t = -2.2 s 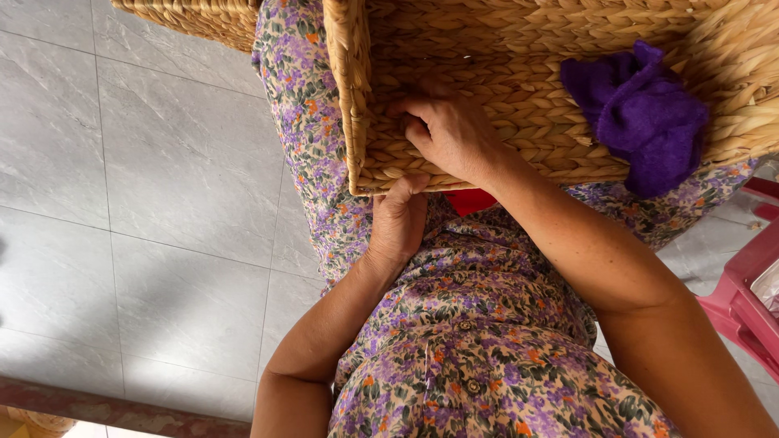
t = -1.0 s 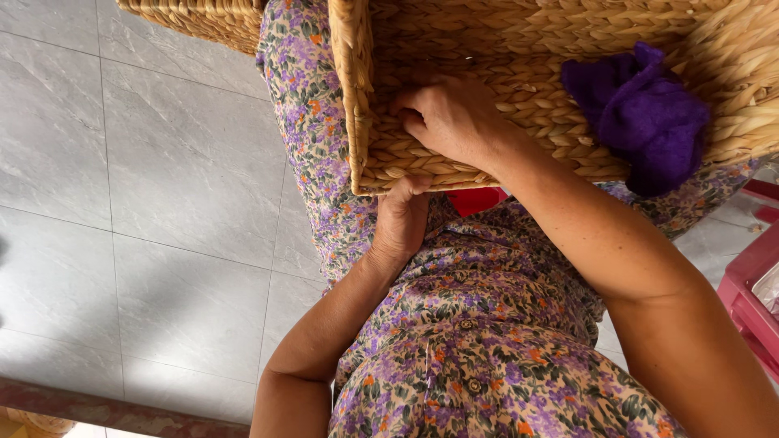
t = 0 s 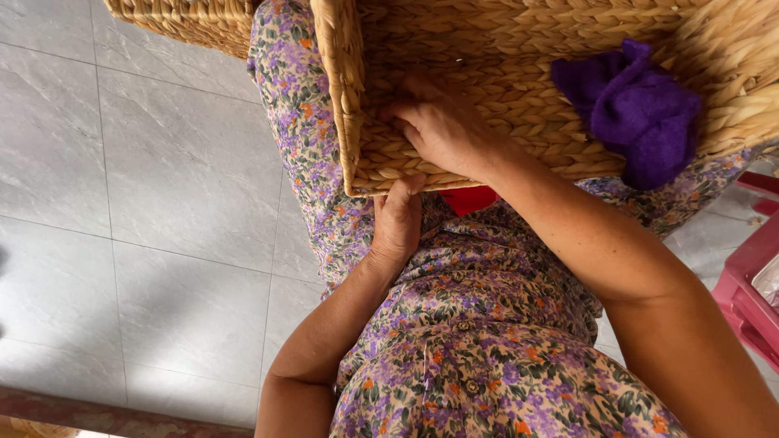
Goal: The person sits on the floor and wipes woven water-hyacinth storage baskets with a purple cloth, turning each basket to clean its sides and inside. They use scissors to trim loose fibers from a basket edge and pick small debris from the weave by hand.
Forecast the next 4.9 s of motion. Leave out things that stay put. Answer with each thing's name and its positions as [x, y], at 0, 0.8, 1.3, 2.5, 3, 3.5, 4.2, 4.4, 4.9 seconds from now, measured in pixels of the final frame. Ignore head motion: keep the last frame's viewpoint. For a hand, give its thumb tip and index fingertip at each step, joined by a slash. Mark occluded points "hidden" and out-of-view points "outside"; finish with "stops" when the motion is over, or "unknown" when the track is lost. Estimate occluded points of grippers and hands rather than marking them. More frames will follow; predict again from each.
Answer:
large woven storage basket: [542, 67] [543, 70] [536, 69] [474, 59] [471, 50] [467, 44] [494, 44] [473, 47] [488, 48]
purple cloth: [633, 112] [633, 112] [633, 112] [591, 98] [495, 115] [427, 134] [510, 96] [404, 117] [547, 98]
left hand: [415, 181]/[416, 173] [419, 185]/[423, 176] [414, 180]/[419, 159] [407, 182]/[399, 147] [398, 184]/[389, 148] [387, 181]/[383, 144] [395, 177]/[392, 148] stops
right hand: [402, 126]/[385, 117] [404, 125]/[395, 117] [410, 122]/[402, 90] [576, 99]/[573, 68] [510, 151]/[487, 129] [397, 163]/[380, 123] [463, 126]/[458, 93] [380, 159]/[367, 109] [519, 133]/[522, 103]

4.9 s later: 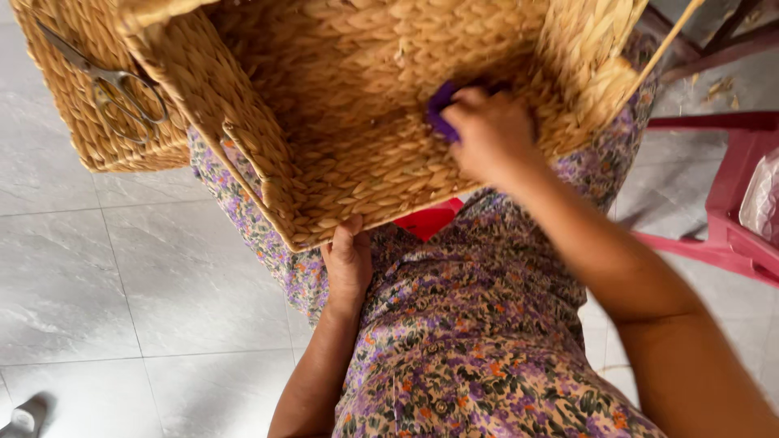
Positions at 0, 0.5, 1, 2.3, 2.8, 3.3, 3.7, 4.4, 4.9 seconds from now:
large woven storage basket: [396, 83] [402, 74] [424, 49] [432, 15] [440, 15] [433, 15] [449, 17] [435, 15] [450, 5]
purple cloth: [463, 107] [342, 162] [405, 112] outside outside [309, 22] [504, 8] [370, 82] [402, 14]
left hand: [348, 220]/[342, 196] [290, 258]/[306, 242] [250, 169]/[209, 107] [251, 149]/[215, 81] [256, 139]/[218, 66] [252, 147]/[213, 74] [263, 141]/[221, 69] [253, 140]/[218, 75] [262, 139]/[220, 70]
right hand: [456, 144]/[447, 118] [353, 190]/[336, 164] [430, 127]/[410, 105] [330, 45]/outside outside [319, 85]/[281, 62] [513, 52]/[497, 8] [400, 110]/[378, 82] [402, 39]/outside

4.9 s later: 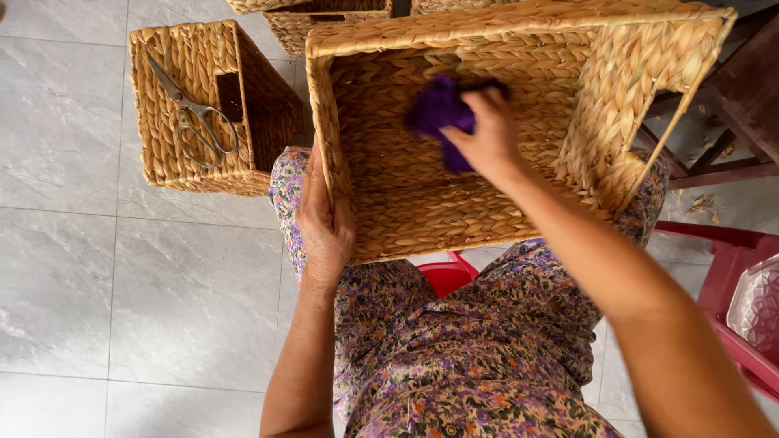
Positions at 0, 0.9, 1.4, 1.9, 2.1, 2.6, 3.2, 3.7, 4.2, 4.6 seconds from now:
large woven storage basket: [499, 128] [488, 130] [475, 130] [490, 133] [490, 128] [491, 125] [468, 124] [401, 136] [404, 128] [396, 129]
purple cloth: [448, 116] [534, 62] [371, 90] [537, 75] [478, 82] [393, 106] [494, 92] [401, 92] [497, 123] [397, 114]
left hand: [332, 193]/[320, 141] [329, 198]/[322, 142] [322, 199]/[313, 145] [331, 195]/[322, 137] [330, 196]/[319, 139] [329, 195]/[314, 141] [350, 187]/[329, 133] [354, 156]/[325, 108] [367, 147]/[337, 95] [353, 156]/[321, 104]
right hand: [444, 132]/[457, 105] [503, 87]/[546, 25] [379, 133]/[344, 93] [513, 112]/[547, 50] [455, 111]/[471, 51] [427, 131]/[379, 105] [477, 136]/[479, 82] [417, 146]/[390, 126] [482, 139]/[484, 104] [368, 141]/[342, 103]

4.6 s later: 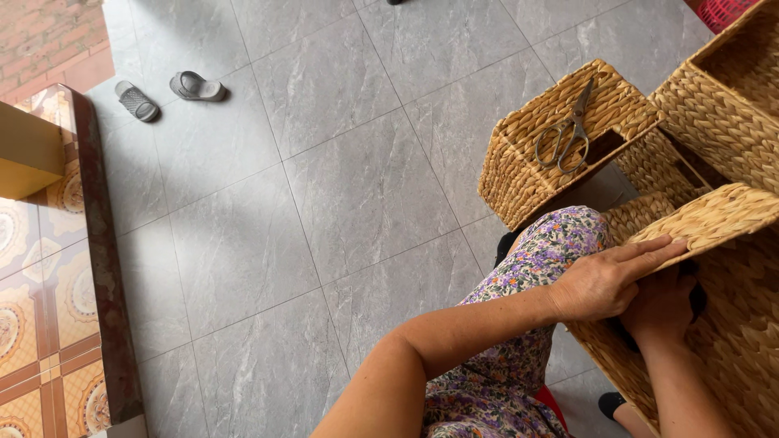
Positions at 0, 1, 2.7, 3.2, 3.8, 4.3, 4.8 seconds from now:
large woven storage basket: [706, 319] [715, 327] [727, 336] [735, 336] [725, 335] [763, 360] outside
purple cloth: [676, 298] [673, 310] hidden [719, 318] [715, 312] [711, 306] outside
left hand: [630, 284]/[683, 241] [625, 288]/[681, 246] [629, 294]/[686, 253] [620, 281]/[674, 241] [630, 292]/[685, 251] [612, 285]/[674, 249] [623, 287]/[672, 260]
right hand: [621, 281]/[648, 243] [648, 297]/[696, 281] unknown

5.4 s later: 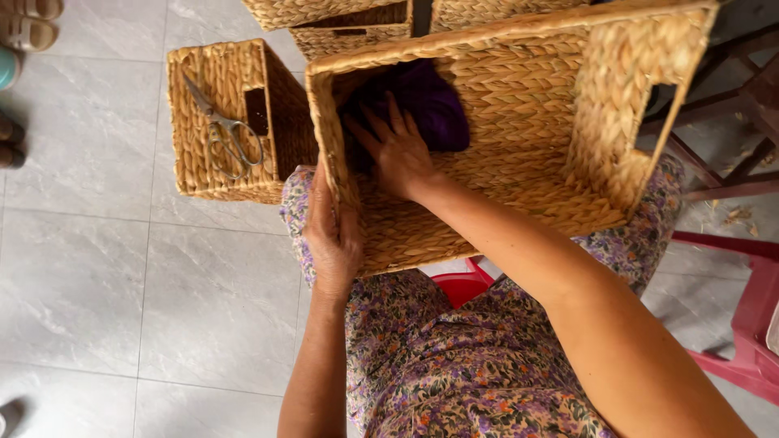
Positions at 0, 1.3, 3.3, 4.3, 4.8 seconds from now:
large woven storage basket: [493, 140] [484, 146] hidden [231, 301] [215, 318]
purple cloth: [411, 109] [432, 172] [597, 144] [549, 104] [518, 74]
right hand: [388, 162]/[356, 120] [437, 199]/[419, 169] [629, 142]/[615, 114] [571, 87]/[556, 69] [537, 62]/[525, 47]

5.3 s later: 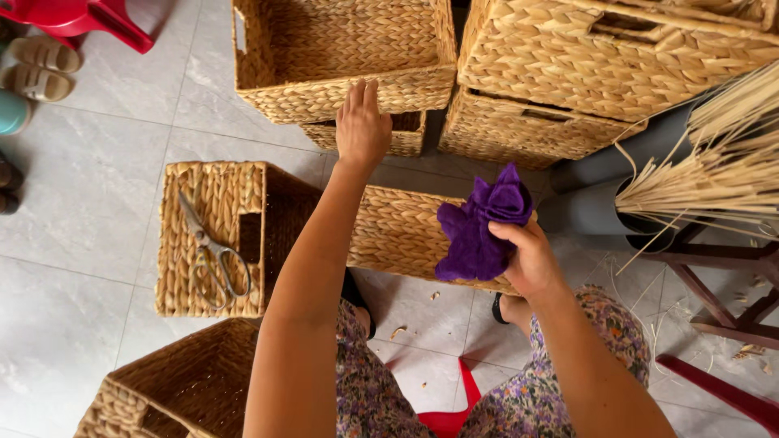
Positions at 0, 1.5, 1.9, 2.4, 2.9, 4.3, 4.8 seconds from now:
purple cloth: [484, 225] [500, 237] [603, 245] [720, 430] [669, 359] [675, 307] [682, 287]
large woven storage basket: [344, 55] [343, 126] hidden [501, 393] [494, 380] [495, 274] [496, 263]
left hand: [385, 112]/[371, 74] outside [378, 97]/[372, 86] [572, 327]/[570, 313] [378, 209]/[358, 198] [452, 300]/[453, 298] [451, 307]/[454, 299]
right hand: [495, 226]/[490, 203] [514, 232]/[507, 217] [642, 241]/[620, 213] [699, 425]/[721, 412] [648, 355]/[669, 344] [672, 266]/[691, 261] [695, 269]/[704, 255]

